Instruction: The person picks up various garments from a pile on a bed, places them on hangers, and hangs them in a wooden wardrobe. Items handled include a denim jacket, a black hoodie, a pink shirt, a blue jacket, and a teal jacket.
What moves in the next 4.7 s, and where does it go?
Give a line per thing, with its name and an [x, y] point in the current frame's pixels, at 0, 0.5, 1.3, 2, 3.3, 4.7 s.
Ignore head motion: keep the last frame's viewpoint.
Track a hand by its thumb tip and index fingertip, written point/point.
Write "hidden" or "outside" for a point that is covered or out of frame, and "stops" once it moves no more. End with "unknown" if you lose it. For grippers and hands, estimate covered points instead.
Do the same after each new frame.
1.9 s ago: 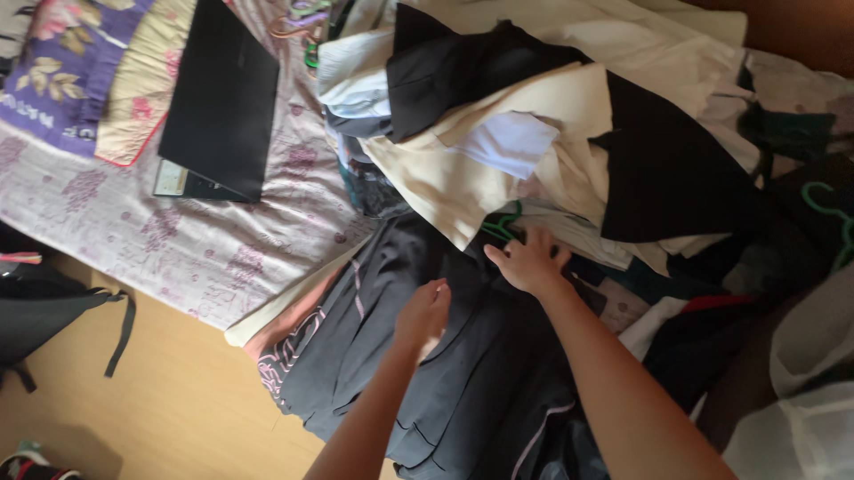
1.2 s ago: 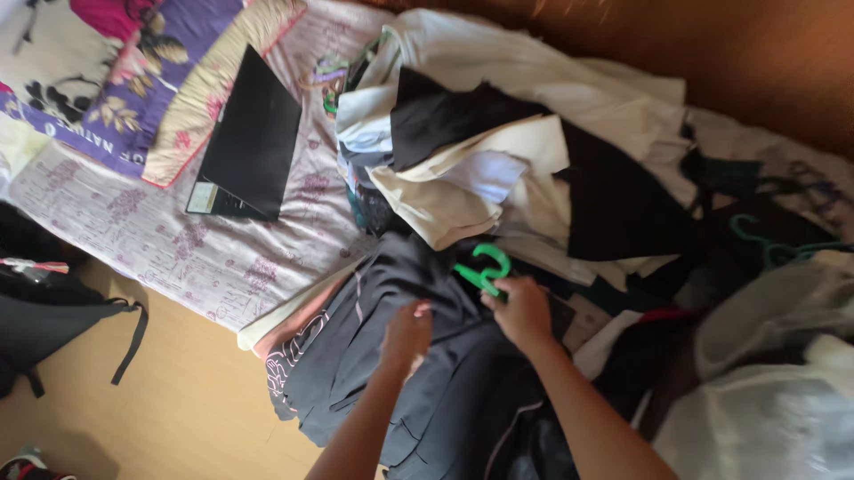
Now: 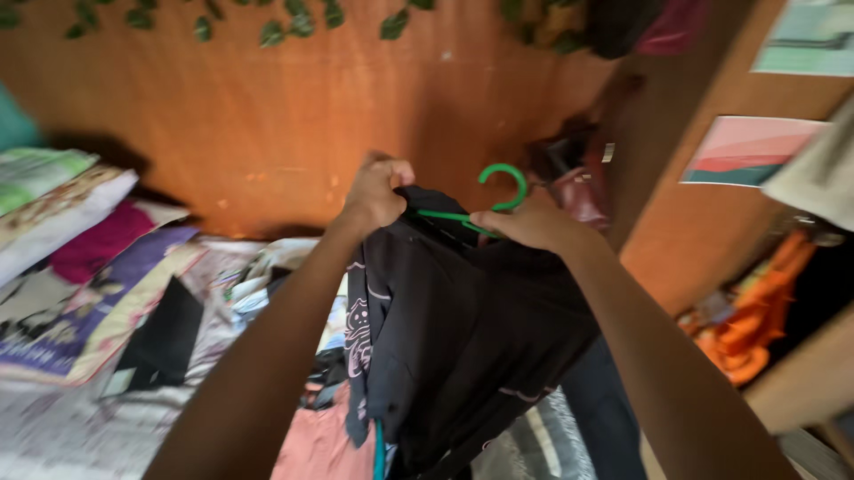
black hoodie with pink print: [460, 340] [588, 302] [727, 339] outside outside outside
green plastic hanger: [480, 223] [687, 159] outside outside outside outside
left hand: [393, 200]/[406, 184] [595, 130]/[602, 124] [826, 118]/[838, 129] outside outside outside
right hand: [478, 216]/[485, 210] [695, 147]/[677, 158] outside unknown

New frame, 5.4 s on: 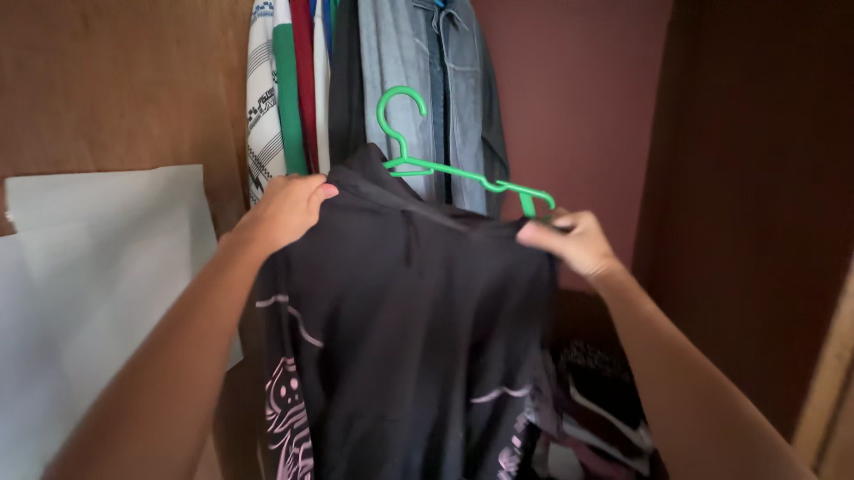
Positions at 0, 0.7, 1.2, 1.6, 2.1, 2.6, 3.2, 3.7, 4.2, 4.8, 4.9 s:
black hoodie with pink print: [407, 353] [457, 286] [474, 283] [468, 278] [465, 271] [453, 262] [458, 260] [425, 253] [426, 266] [411, 273] [414, 275]
green plastic hanger: [411, 173] [441, 128] [463, 137] [449, 131] [453, 149] [447, 135] [470, 137] [443, 141] [444, 133] [446, 148] [442, 158]
left hand: [337, 183]/[319, 195] [386, 143]/[370, 165] [460, 139]/[444, 147] [449, 136]/[428, 153] [454, 161]/[433, 169] [450, 144]/[429, 154] [471, 152]/[474, 143] [442, 148]/[449, 148] [445, 143]/[452, 145] [446, 158]/[449, 159] [442, 165]/[446, 165]
right hand: [524, 233]/[535, 239] [586, 84]/[565, 101] [566, 94]/[549, 111] [619, 82]/[615, 122] [559, 121]/[570, 137] [554, 133]/[583, 145] [571, 137]/[570, 151] [568, 147]/[564, 164] [538, 172]/[543, 175] [518, 192]/[523, 185] [537, 176]/[552, 181]

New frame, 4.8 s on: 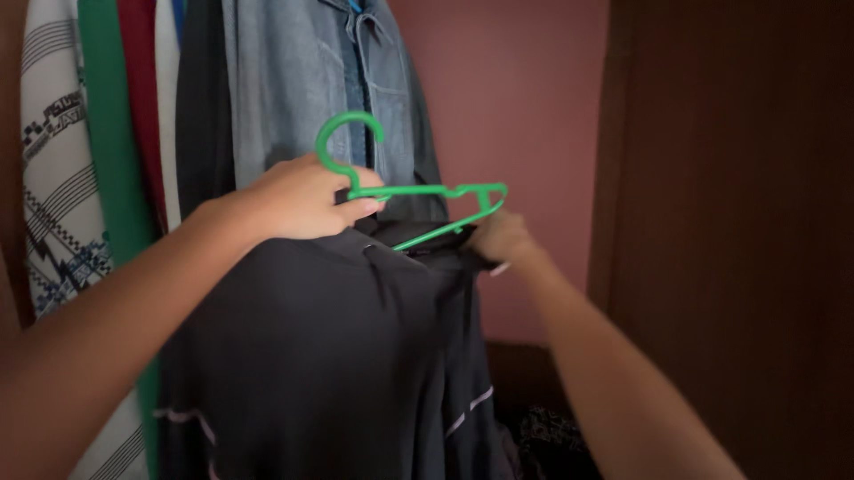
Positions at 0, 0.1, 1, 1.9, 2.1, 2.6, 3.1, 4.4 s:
black hoodie with pink print: [327, 373] [329, 377] [363, 369] [429, 243] [406, 191] [339, 92] [364, 113] [334, 76]
green plastic hanger: [374, 195] [367, 209] [436, 185] [453, 53] [428, 9] outside outside outside
left hand: [374, 210]/[378, 210] [368, 220]/[374, 219] [430, 172]/[404, 189] [396, 69]/[353, 65] [385, 6]/outside outside outside [358, 125]/[372, 66]
right hand: [466, 244]/[470, 234] [486, 223]/[503, 228] [448, 147]/[449, 186] [461, 51]/[467, 77] [436, 8]/[442, 17] outside outside [362, 122]/[380, 106]

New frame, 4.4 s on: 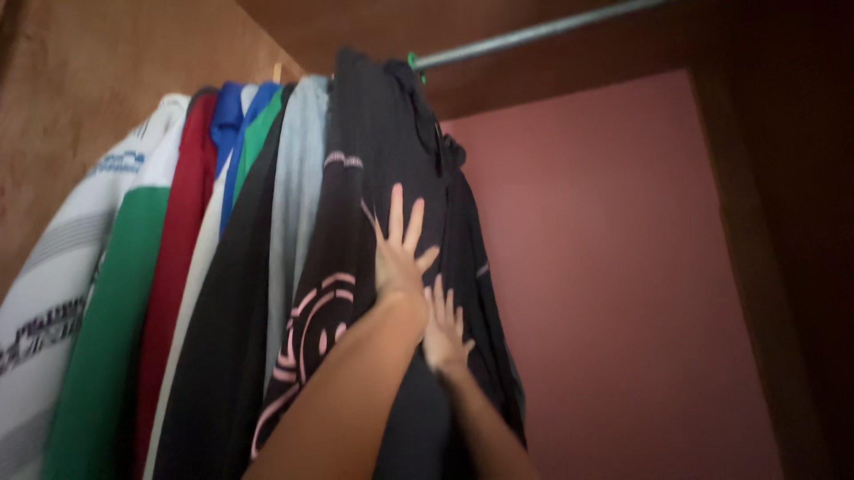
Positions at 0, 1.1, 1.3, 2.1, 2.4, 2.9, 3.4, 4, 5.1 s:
black hoodie with pink print: [400, 293] [428, 443] [428, 443] [428, 443] [428, 443] [428, 443] hidden hidden hidden
left hand: [413, 314]/[432, 246] outside outside/[428, 450] outside outside unknown
right hand: [414, 300]/[434, 279] outside outside outside outside unknown

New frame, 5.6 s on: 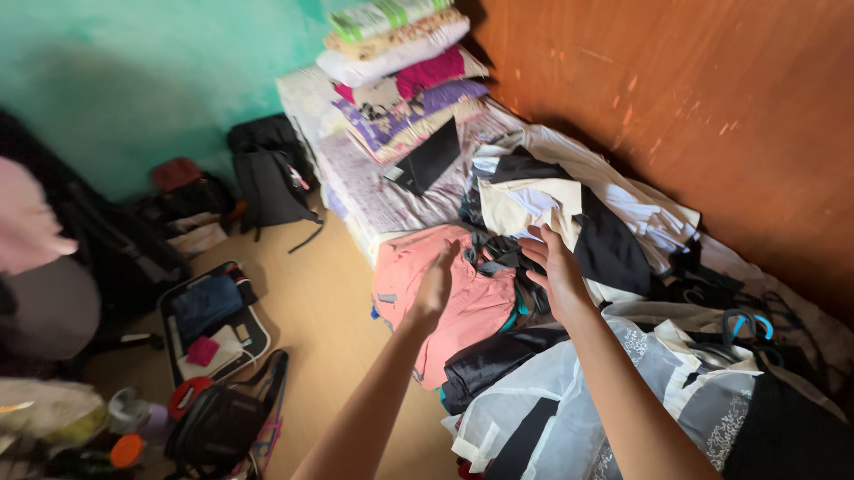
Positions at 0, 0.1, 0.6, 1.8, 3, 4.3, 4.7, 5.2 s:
pink jacket with gray hood: [447, 296] [447, 296] [447, 296] [444, 275] [490, 199] outside outside outside
black plastic hanger: hidden hidden [487, 223] [507, 246] [585, 131] outside hidden hidden
left hand: [447, 246]/[457, 241] [443, 228]/[453, 228] [456, 217]/[463, 228] [474, 253]/[475, 250] [544, 195]/[545, 189] outside unknown
right hand: [548, 228]/[530, 227] [537, 211]/[520, 215] [506, 208]/[503, 212] [490, 241]/[493, 249] [577, 127]/[576, 125] outside unknown

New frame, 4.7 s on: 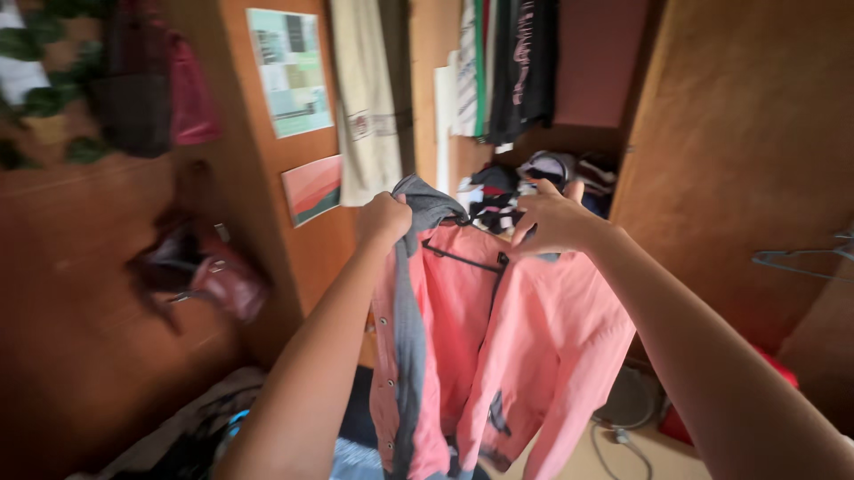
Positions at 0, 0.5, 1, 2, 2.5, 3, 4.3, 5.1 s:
pink jacket with gray hood: [487, 340] [548, 312] [547, 282] [537, 194] [557, 186] [562, 162] [524, 132] [537, 136]
black plastic hanger: [487, 253] [576, 238] [583, 257] [575, 216] [600, 183] [607, 111] [541, 81] [555, 99]
left hand: [405, 192]/[395, 203] [529, 149]/[514, 143] [556, 115]/[543, 124] [574, 98]/[558, 110] [578, 121]/[563, 117] [573, 82]/[563, 87] [523, 67]/[520, 63] [519, 59]/[515, 59]
right hand: [523, 259]/[524, 249] [581, 208]/[593, 232] [593, 240]/[596, 219] [568, 138]/[566, 131] [593, 92]/[592, 92] [578, 110]/[578, 106] [560, 81]/[557, 78] [558, 87]/[560, 88]

